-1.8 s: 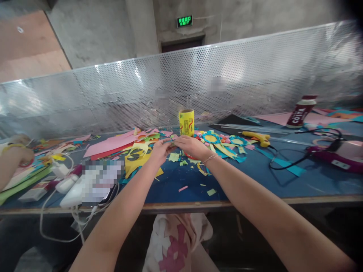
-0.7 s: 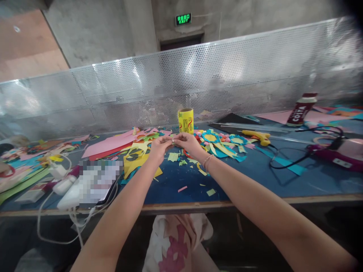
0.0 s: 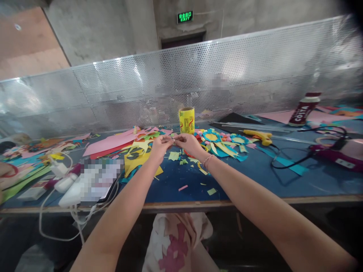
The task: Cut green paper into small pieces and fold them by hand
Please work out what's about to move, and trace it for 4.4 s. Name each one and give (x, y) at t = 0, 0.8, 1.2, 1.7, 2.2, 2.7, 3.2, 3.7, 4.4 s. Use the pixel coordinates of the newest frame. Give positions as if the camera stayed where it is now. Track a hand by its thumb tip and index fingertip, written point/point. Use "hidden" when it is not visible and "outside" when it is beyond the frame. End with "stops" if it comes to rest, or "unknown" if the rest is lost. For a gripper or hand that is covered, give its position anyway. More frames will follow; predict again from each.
left hand: (176, 139)/(171, 139) (175, 139)/(170, 139) (166, 138)/(165, 139) (183, 154)/(182, 148) (187, 160)/(182, 151) (188, 162)/(189, 157) (188, 163)/(186, 164) (189, 154)/(187, 163) (169, 144)/(167, 150)
right hand: (174, 142)/(173, 141) (177, 141)/(173, 140) (192, 130)/(191, 130) (190, 133)/(188, 133) (189, 134)/(187, 135) (188, 137)/(184, 139) (187, 138)/(185, 140) (184, 142)/(183, 142) (188, 155)/(188, 154)

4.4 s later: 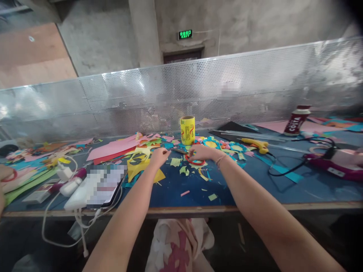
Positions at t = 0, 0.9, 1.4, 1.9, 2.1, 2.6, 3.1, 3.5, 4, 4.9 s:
light green paper rectangle: hidden hidden hidden (182, 144) (177, 145) (170, 150) (170, 148) (173, 147) (177, 146) (175, 143)
left hand: (171, 151)/(169, 156) (171, 151)/(169, 158) (172, 152)/(169, 159) (174, 151)/(174, 154) (176, 149)/(176, 150) (168, 150)/(169, 150) (169, 151)/(169, 149) (171, 149)/(171, 148) (176, 148)/(175, 149) (175, 147)/(175, 145)
right hand: (190, 161)/(189, 161) (197, 166)/(196, 163) (197, 165)/(194, 161) (188, 147)/(185, 145) (181, 149)/(179, 146) (186, 147)/(183, 145) (187, 145)/(183, 143) (185, 148)/(184, 144) (181, 146)/(177, 143) (179, 148)/(176, 148)

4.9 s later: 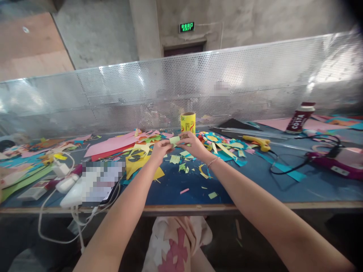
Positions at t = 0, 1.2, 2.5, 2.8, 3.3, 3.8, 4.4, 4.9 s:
left hand: (175, 144)/(175, 142) (175, 143)/(177, 141) (175, 139)/(171, 140) (175, 140)/(171, 140) (174, 140)/(171, 139) (174, 139)/(170, 135) (173, 138)/(169, 137) (171, 138)/(167, 137)
right hand: (179, 145)/(176, 145) (178, 143)/(179, 143) (178, 140)/(181, 142) (180, 139)/(181, 140) (179, 138)/(182, 139) (179, 138)/(183, 139) (178, 138)/(183, 139) (178, 140)/(183, 134)

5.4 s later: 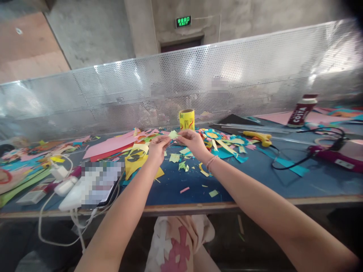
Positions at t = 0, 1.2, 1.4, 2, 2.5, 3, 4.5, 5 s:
light green paper rectangle: (173, 135) (172, 137) (174, 138) (175, 139) (174, 139) (175, 141) (174, 139) (175, 143)
left hand: (171, 138)/(166, 137) (175, 139)/(174, 138) (175, 140)/(173, 140) (176, 139)/(175, 140) (173, 138)/(170, 139) (172, 142)/(171, 137) (171, 142)/(168, 137) (171, 141)/(171, 138)

